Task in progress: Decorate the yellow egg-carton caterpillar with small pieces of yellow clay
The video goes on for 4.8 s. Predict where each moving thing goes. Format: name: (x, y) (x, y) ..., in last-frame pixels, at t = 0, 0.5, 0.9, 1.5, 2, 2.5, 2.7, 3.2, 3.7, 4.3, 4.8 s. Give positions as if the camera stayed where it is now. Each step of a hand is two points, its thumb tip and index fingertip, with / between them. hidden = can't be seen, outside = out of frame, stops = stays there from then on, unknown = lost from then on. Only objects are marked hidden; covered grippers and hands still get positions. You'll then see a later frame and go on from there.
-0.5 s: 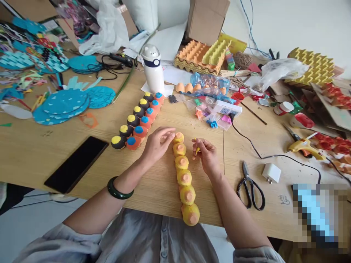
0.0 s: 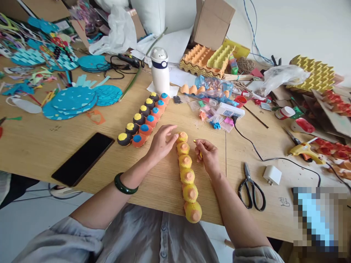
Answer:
yellow egg-carton caterpillar: (186, 170) (186, 170) (189, 167) (184, 174) (178, 172) (177, 174) (179, 176) (178, 176) (175, 176) stops
left hand: (178, 134)/(179, 127) (184, 138)/(184, 132) (187, 134)/(186, 126) (186, 144)/(193, 133) (184, 142)/(190, 130) (186, 143)/(191, 132) (185, 145)/(191, 133) (188, 145)/(192, 133) (188, 145)/(192, 133) (187, 143)/(190, 132) (187, 142)/(190, 131)
right hand: (196, 141)/(194, 143) (194, 137)/(194, 141) (196, 137)/(195, 138) (193, 144)/(193, 143) (193, 146)/(191, 144) (193, 147)/(189, 146) (191, 148)/(188, 146) (191, 148)/(186, 144) (190, 149)/(185, 145) (192, 149)/(187, 144) (194, 148)/(193, 145)

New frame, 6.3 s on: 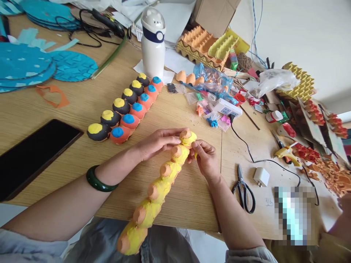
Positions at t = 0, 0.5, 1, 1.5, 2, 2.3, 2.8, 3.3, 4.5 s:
yellow egg-carton caterpillar: (164, 182) (160, 187) (157, 190) (157, 186) (156, 186) (158, 185) (166, 187) (167, 193) (193, 191)
small piece of yellow clay: (196, 155) (191, 159) (190, 161) (190, 159) (189, 160) (189, 157) (190, 154) (190, 157) hidden
left hand: (184, 140)/(191, 131) (180, 148)/(187, 132) (179, 152)/(186, 134) (183, 150)/(187, 137) (186, 150)/(189, 138) (188, 147)/(188, 136) (186, 139)/(189, 130) (184, 147)/(188, 134) (184, 148)/(191, 133)
right hand: (193, 143)/(190, 150) (187, 145)/(185, 153) (185, 147)/(183, 154) (185, 147)/(183, 154) (187, 146)/(184, 155) (188, 145)/(184, 153) (188, 144)/(187, 150) (187, 146)/(187, 151) (194, 142)/(188, 145)

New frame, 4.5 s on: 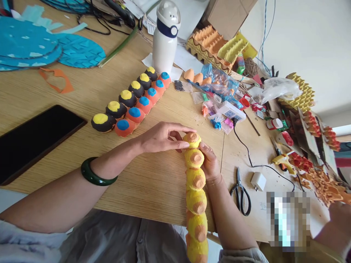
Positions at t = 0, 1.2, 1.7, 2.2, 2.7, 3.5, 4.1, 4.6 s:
yellow egg-carton caterpillar: (196, 190) (186, 184) (179, 185) (171, 184) (167, 184) (162, 183) (161, 183) (158, 186)
left hand: (190, 147)/(197, 132) (189, 143)/(196, 127) (189, 144)/(194, 128) (192, 144)/(195, 131) (193, 143)/(194, 134) (192, 146)/(193, 135) (189, 148)/(194, 131) (191, 145)/(194, 140)
right hand: (199, 142)/(193, 144) (201, 143)/(194, 142) (194, 145)/(188, 143) (191, 149)/(186, 149) (187, 148)/(183, 149) (184, 152)/(179, 149) (188, 148)/(182, 146) (184, 153)/(178, 149)

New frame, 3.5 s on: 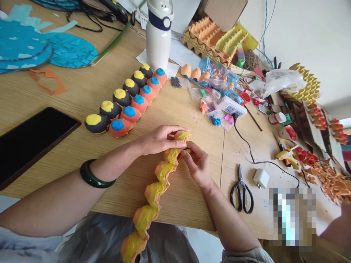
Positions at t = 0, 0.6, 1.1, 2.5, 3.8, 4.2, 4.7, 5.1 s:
yellow egg-carton caterpillar: (160, 183) (159, 183) (156, 186) (168, 182) (157, 181) (162, 179) (164, 175) (164, 175)
small piece of yellow clay: hidden hidden hidden hidden hidden (191, 146) (195, 138) (191, 141)
left hand: (189, 145)/(191, 132) (186, 146)/(192, 128) (189, 143)/(192, 138) (190, 132)/(192, 127) (183, 141)/(191, 133) (185, 136)/(189, 125) (182, 128)/(183, 120) (189, 140)/(191, 139)
right hand: (181, 151)/(177, 148) (185, 147)/(180, 145) (181, 152)/(175, 148) (188, 144)/(184, 143) (186, 145)/(181, 143) (194, 139)/(188, 138) (199, 136)/(195, 134) (195, 140)/(193, 135)

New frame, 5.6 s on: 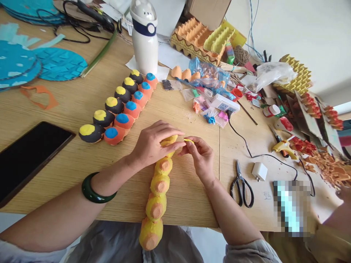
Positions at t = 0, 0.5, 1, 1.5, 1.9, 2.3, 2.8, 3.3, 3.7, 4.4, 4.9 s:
yellow egg-carton caterpillar: (161, 177) (161, 177) (161, 177) (161, 177) (161, 177) (161, 177) (162, 175) (165, 182) (159, 183) (162, 181) (154, 185)
small piece of yellow clay: (188, 141) (185, 144) (186, 143) (190, 146) (193, 150) (191, 148) (193, 148) (195, 147) hidden hidden hidden
left hand: (184, 142)/(185, 138) (184, 143)/(187, 141) (180, 131)/(179, 131) (179, 128)/(177, 135) (187, 143)/(183, 149) (174, 127)/(174, 129) (177, 133)/(174, 123) (182, 134)/(182, 129) (182, 131)/(184, 131) (182, 132)/(180, 126) (186, 139)/(184, 133)
right hand: (187, 141)/(184, 140) (189, 140)/(183, 147) (190, 140)/(189, 138) (191, 142)/(186, 140) (182, 149)/(183, 146) (190, 138)/(188, 140) (185, 137)/(184, 139) (187, 143)/(183, 139) (188, 148)/(178, 139) (188, 139)/(184, 144) (181, 148)/(183, 156)

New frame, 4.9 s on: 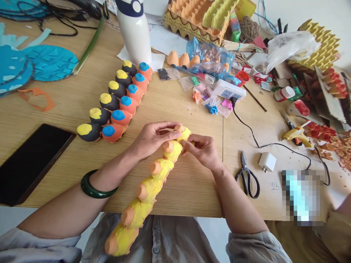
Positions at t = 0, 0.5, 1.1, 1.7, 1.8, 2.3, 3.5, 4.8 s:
yellow egg-carton caterpillar: (155, 180) (153, 179) (156, 181) (157, 180) (156, 180) (156, 179) (156, 181) (172, 172)
small piece of yellow clay: hidden (190, 146) (189, 148) (187, 151) (187, 150) (188, 147) (186, 150) (203, 125)
left hand: (184, 133)/(183, 127) (182, 129)/(181, 126) (183, 135)/(182, 127) (183, 130)/(181, 126) (184, 131)/(181, 126) (183, 131)/(181, 127) (180, 141)/(182, 126) (176, 134)/(179, 130)
right hand: (179, 143)/(183, 150) (188, 134)/(186, 149) (178, 143)/(180, 149) (184, 139)/(185, 150) (182, 141)/(184, 150) (187, 135)/(185, 151) (179, 139)/(183, 150) (205, 124)/(203, 121)

